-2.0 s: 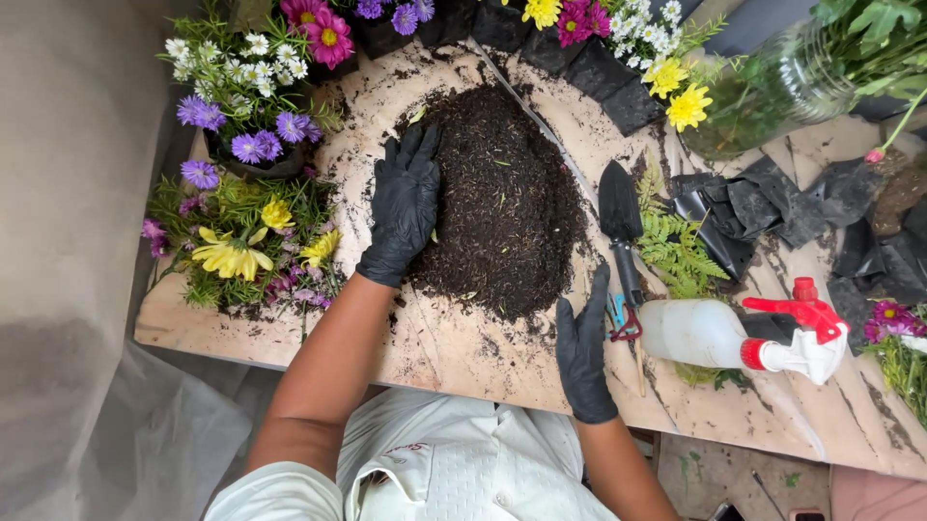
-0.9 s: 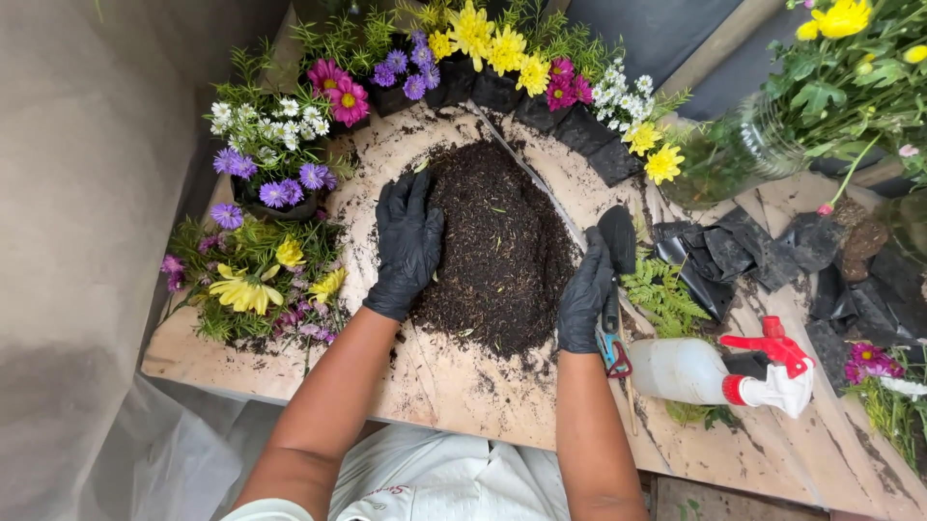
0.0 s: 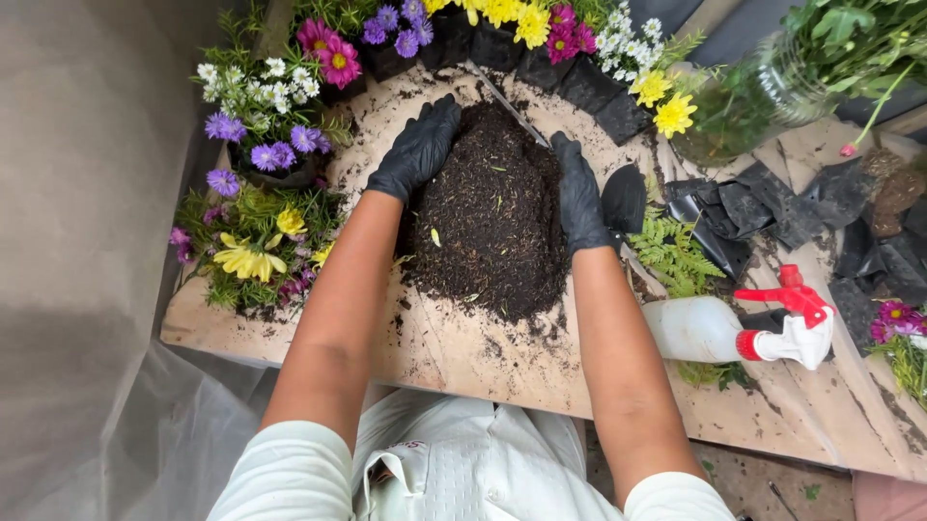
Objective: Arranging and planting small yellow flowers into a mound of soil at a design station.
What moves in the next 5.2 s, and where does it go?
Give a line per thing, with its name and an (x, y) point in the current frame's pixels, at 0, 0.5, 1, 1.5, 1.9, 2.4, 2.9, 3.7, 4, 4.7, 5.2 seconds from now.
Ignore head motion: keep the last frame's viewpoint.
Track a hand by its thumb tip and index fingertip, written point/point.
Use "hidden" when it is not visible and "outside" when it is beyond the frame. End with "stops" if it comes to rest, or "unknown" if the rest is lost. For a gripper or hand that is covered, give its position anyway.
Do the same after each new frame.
small yellow flower bud: (413, 121) (413, 121) (413, 121) (413, 121) (413, 121) (413, 121) (413, 121) (495, 163) (493, 166) (537, 216) (542, 222)
left hand: (456, 116)/(452, 98) (480, 113)/(484, 92) (489, 121)/(496, 102) (514, 103)/(525, 103) (489, 137)/(516, 92) (473, 145)/(474, 120) (483, 177)/(481, 132) (486, 172)/(493, 154) (491, 171)/(494, 162) (528, 217)/(535, 206) (533, 226)/(547, 205)
right hand: (573, 148)/(565, 134) (531, 133)/(528, 105) (519, 113)/(516, 106) (524, 106)/(527, 97) (532, 130)/(521, 103) (516, 190)/(508, 159) (509, 244)/(510, 201) (536, 223)/(536, 213) (542, 222)/(540, 213) (545, 226)/(556, 210) (549, 222)/(554, 216)

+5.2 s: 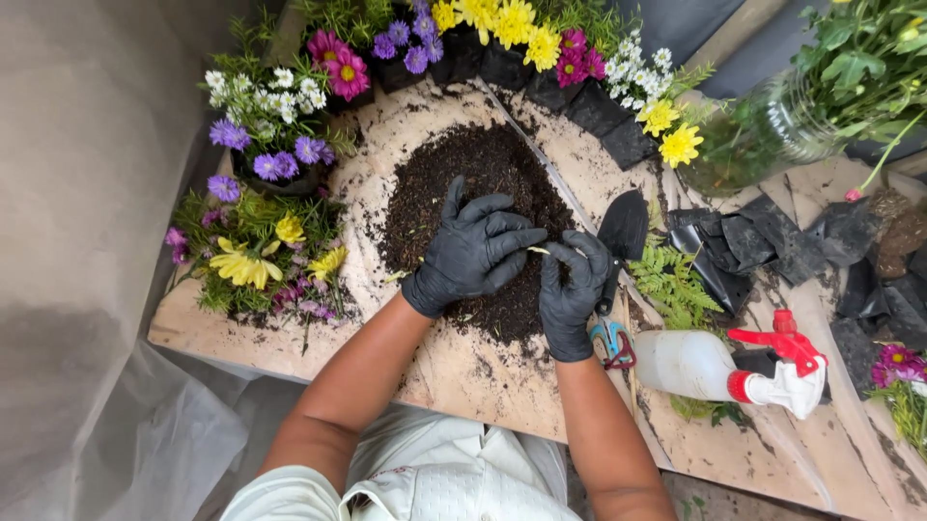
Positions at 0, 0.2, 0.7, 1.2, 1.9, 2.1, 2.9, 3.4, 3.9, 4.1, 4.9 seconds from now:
small pale green sprig: (394, 276) (394, 276) (394, 276) (394, 276) (394, 276) (394, 276) (398, 278) (400, 279) (451, 265) (518, 271) hidden
left hand: (529, 255)/(544, 235) (535, 256)/(541, 239) (532, 255)/(538, 244) (532, 255)/(538, 244) (539, 260)/(541, 250) (539, 262)/(539, 250) (482, 225)/(503, 207) (407, 287)/(406, 251) (446, 277)/(449, 241) (505, 278)/(522, 243) (514, 281)/(531, 232)
right hand: (546, 250)/(551, 244) (548, 251)/(551, 244) (548, 260)/(545, 243) (545, 261)/(546, 246) (543, 255)/(546, 249) (541, 255)/(543, 252) (573, 247)/(569, 241) (587, 264)/(581, 259) (548, 269)/(551, 265) (514, 289)/(525, 257) (521, 277)/(519, 272)

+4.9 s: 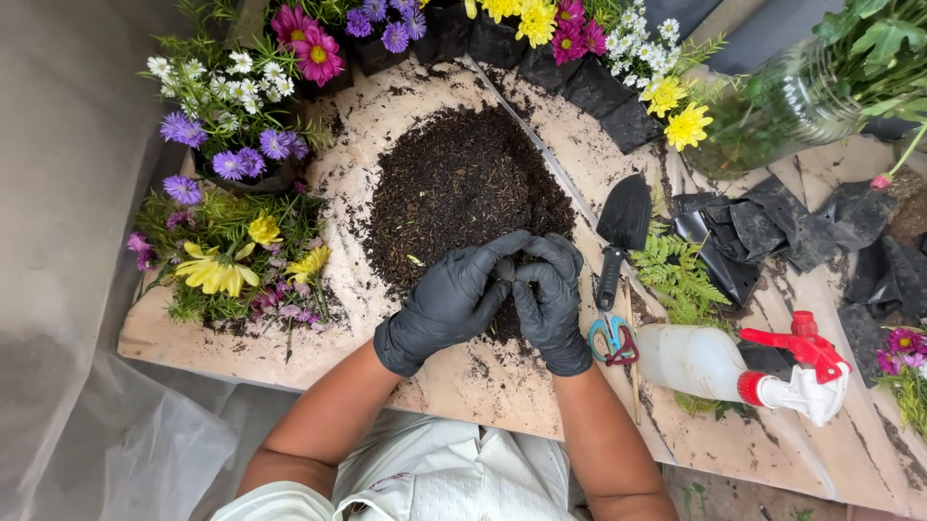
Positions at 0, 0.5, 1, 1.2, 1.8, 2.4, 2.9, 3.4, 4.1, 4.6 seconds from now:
thin yellow-green flower piece: (414, 260) (414, 260) (414, 260) (414, 260) (415, 261) (416, 261) (501, 256) (524, 261) (506, 261) (513, 267)
left hand: (507, 281)/(524, 229) (478, 233)/(489, 196) (404, 225)/(418, 200) (401, 248)/(416, 221) (454, 285)/(450, 252) (410, 271)/(413, 242) (485, 256)/(505, 225) (512, 266)/(535, 231) (512, 268)/(521, 218) (513, 270)/(525, 222)
right hand: (515, 278)/(512, 270) (546, 256)/(539, 234) (553, 248)/(546, 238) (559, 247)/(549, 237) (557, 254)/(551, 244) (562, 252)/(553, 243) (520, 269)/(526, 244) (530, 260)/(527, 254) (518, 259)/(520, 240) (523, 268)/(525, 251)

